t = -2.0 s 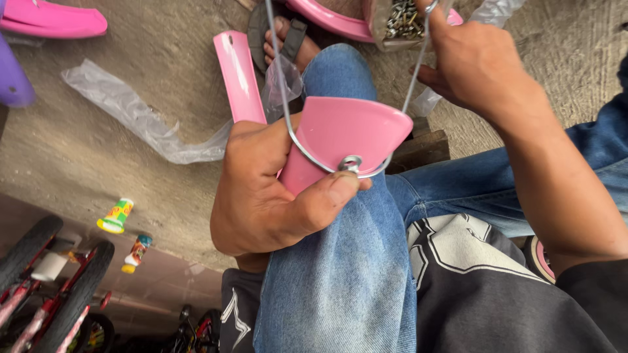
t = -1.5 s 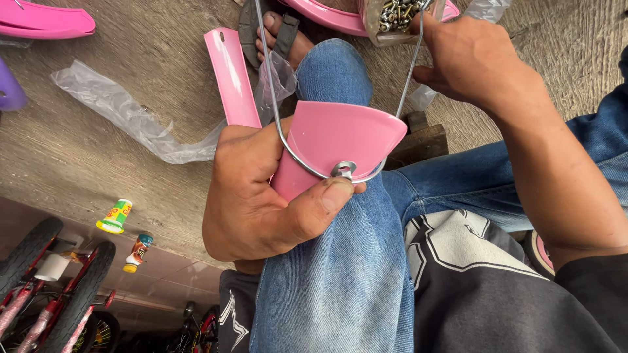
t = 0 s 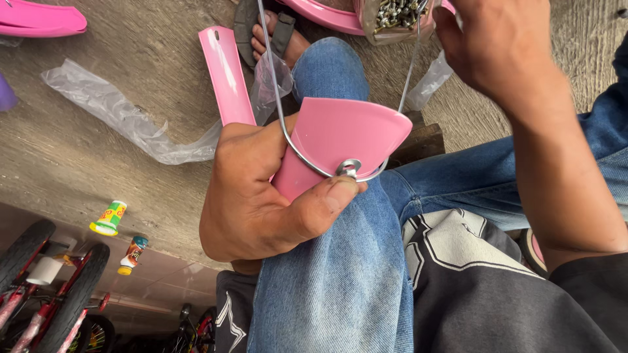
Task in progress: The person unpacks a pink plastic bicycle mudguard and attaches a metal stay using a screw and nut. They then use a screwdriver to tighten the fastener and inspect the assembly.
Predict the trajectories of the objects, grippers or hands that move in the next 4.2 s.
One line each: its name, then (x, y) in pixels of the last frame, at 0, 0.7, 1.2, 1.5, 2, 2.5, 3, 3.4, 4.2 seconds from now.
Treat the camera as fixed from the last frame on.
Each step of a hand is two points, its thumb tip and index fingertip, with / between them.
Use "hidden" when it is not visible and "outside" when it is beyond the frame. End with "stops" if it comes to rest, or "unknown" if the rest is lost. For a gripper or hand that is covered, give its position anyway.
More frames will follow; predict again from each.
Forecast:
light pink plastic mudguard: (326, 142) (330, 140) (341, 132) (330, 139) (319, 154) (300, 210) (311, 193) (313, 195) (319, 188)
U-shaped metal wire stay: (296, 153) (304, 148) (312, 146) (300, 152) (283, 161) (263, 206) (281, 188) (284, 190) (290, 183)
left hand: (348, 178)/(358, 141) (357, 186)/(355, 134) (358, 177)/(356, 131) (347, 183)/(351, 137) (342, 186)/(350, 157) (315, 242)/(313, 206) (335, 229)/(329, 199) (334, 228)/(330, 196) (341, 227)/(332, 192)

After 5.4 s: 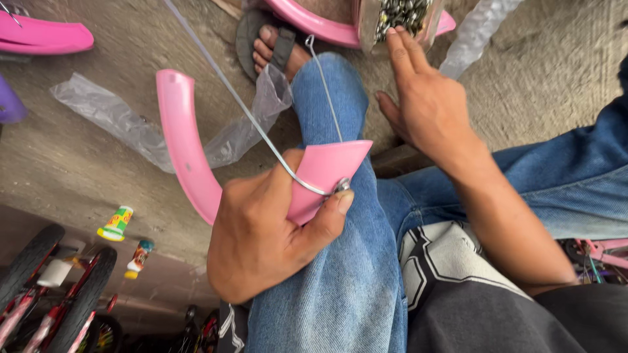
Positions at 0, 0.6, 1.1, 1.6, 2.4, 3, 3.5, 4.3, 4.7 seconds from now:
light pink plastic mudguard: (314, 178) (315, 139) (291, 113) (301, 113) (317, 112) (324, 111) stops
U-shaped metal wire stay: (280, 159) (280, 116) (261, 98) (269, 98) (282, 91) (295, 92) (294, 89) (296, 89) (299, 88)
left hand: (350, 196)/(317, 162) (344, 147)/(319, 126) (323, 115)/(301, 108) (329, 118)/(307, 111) (343, 122)/(318, 118) (351, 119)/(328, 112) (351, 122)/(330, 111) (350, 124)/(325, 124) (353, 123)/(329, 119)
right hand: (379, 98)/(395, 25) (392, 101)/(399, 37) (461, 55)/(449, 31) (437, 55)/(425, 23) (403, 64)/(392, 2) (406, 49)/(383, 51) (406, 59)/(399, 54) (406, 45)/(392, 43) (408, 47)/(395, 43)

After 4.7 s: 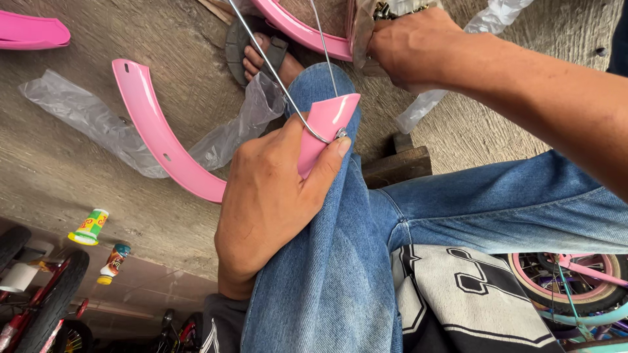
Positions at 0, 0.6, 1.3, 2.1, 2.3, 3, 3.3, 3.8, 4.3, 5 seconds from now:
light pink plastic mudguard: (322, 127) (325, 125) (322, 126) (323, 127) (323, 127) (324, 127) (309, 133) (158, 274) (183, 335) (225, 314)
U-shaped metal wire stay: (292, 104) (296, 102) (294, 104) (299, 106) (301, 106) (301, 106) (284, 113) (316, 217) (355, 279) (395, 294)
left hand: (346, 141)/(321, 135) (347, 141)/(324, 132) (347, 140)/(323, 134) (344, 141)/(322, 133) (345, 141)/(323, 134) (345, 142)/(322, 137) (336, 150)/(314, 131) (367, 283)/(336, 222) (410, 335)/(388, 282) outside/(417, 295)
right hand: (398, 61)/(386, 56) (393, 61)/(392, 60) (394, 59)/(387, 55) (392, 56)/(393, 59) (402, 59)/(394, 60) (394, 57)/(397, 58) (410, 67)/(409, 57) (458, 260)/(473, 246) (429, 337)/(427, 347) (507, 257)/(532, 245)

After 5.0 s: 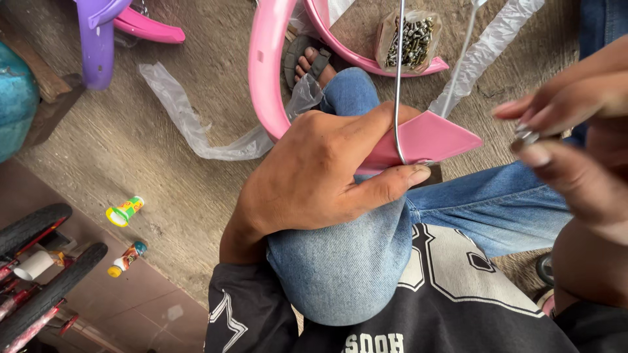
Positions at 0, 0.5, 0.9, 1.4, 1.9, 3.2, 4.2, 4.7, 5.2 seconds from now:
light pink plastic mudguard: (275, 120) (371, 142) (370, 131) (370, 135) (378, 103) (395, 97) (417, 88) (421, 94) (400, 153)
U-shaped metal wire stay: (396, 118) (386, 114) (372, 103) (383, 107) (356, 90) (360, 94) (382, 84) (386, 87) (384, 120)
small metal screw: (526, 133) hidden hidden hidden hidden (432, 125) (451, 108) (444, 120) (449, 159)
left hand: (421, 182)/(413, 125) (417, 178)/(413, 115) (413, 159)/(414, 92) (415, 170)/(406, 142) (397, 137)/(405, 101) (401, 131)/(415, 95) (420, 124)/(431, 91) (414, 129)/(423, 126) (391, 146)/(413, 147)
right hand: (487, 136)/(502, 117) (459, 130)/(454, 109) (446, 105)/(442, 85) (445, 127)/(439, 112) (494, 88)/(497, 65) (430, 137)/(444, 136) (447, 126)/(492, 92) (443, 134)/(466, 94) (450, 169)/(460, 141)

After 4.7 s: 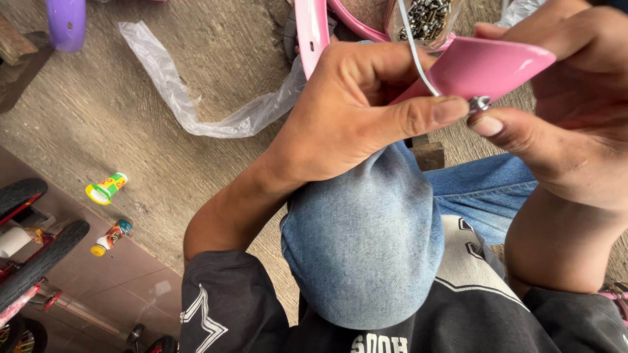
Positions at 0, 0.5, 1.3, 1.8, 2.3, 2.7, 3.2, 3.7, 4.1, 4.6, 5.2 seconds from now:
light pink plastic mudguard: (456, 71) (424, 139) (387, 71) (395, 91) (391, 91) (379, 98) (370, 60) (366, 68) (371, 62) (369, 52) (374, 46)
U-shaped metal wire stay: (416, 61) (407, 101) (377, 131) (402, 146) (399, 145) (396, 162) (394, 142) (387, 140) (389, 119) (384, 110) (382, 100)
small metal screw: (479, 103) (480, 148) (431, 212) (440, 248) (439, 244) (459, 241) (487, 238) (495, 225) (489, 215) (474, 207) (467, 195)
small metal nut: hidden hidden hidden hidden hidden hidden (498, 224) (503, 210) (493, 196) hidden hidden
left hand: (449, 112)/(453, 109) (416, 131)/(438, 133) (422, 202)/(422, 201) (436, 214)/(442, 224) (435, 214)/(436, 220) (464, 210)/(475, 211) (470, 224)/(491, 211) (479, 216)/(490, 204) (465, 196)/(485, 191) (461, 180)/(472, 181) (456, 167)/(473, 167)
right hand: (476, 119)/(508, 73) (480, 159)/(494, 128) (463, 230)/(435, 219) (508, 252)/(476, 265) (498, 260)/(472, 252) (553, 266)/(548, 209) (550, 268)/(536, 250) (545, 254)/(533, 226) (522, 248)/(511, 204) (496, 229)/(511, 178) (484, 222)/(498, 169)

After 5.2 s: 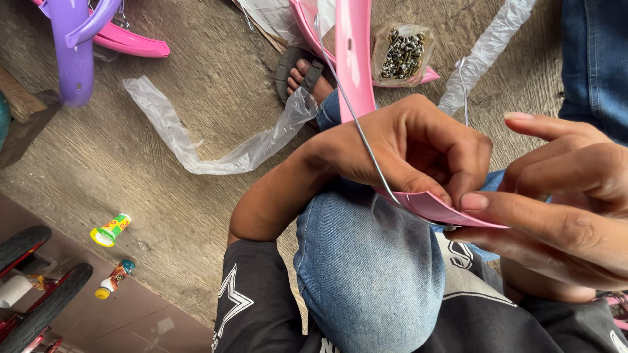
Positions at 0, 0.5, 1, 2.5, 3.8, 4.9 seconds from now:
light pink plastic mudguard: (357, 106) (357, 102) (356, 100) (357, 91) (329, 85) (276, 109)
U-shaped metal wire stay: (369, 149) (362, 151) (361, 146) (358, 139) (334, 124) (336, 86)
small metal screw: (451, 227) (429, 221) (419, 214) (409, 204) (402, 164) (407, 41)
left hand: (436, 208)/(452, 205) (421, 214)/(460, 202) (414, 203)/(429, 197) (409, 190)/(429, 180) (400, 153)/(446, 89) (378, 104)/(378, 32)
right hand: (470, 249)/(473, 205) (458, 245)/(453, 206) (425, 228)/(450, 190) (419, 209)/(445, 180) (404, 173)/(427, 125) (413, 29)/outside

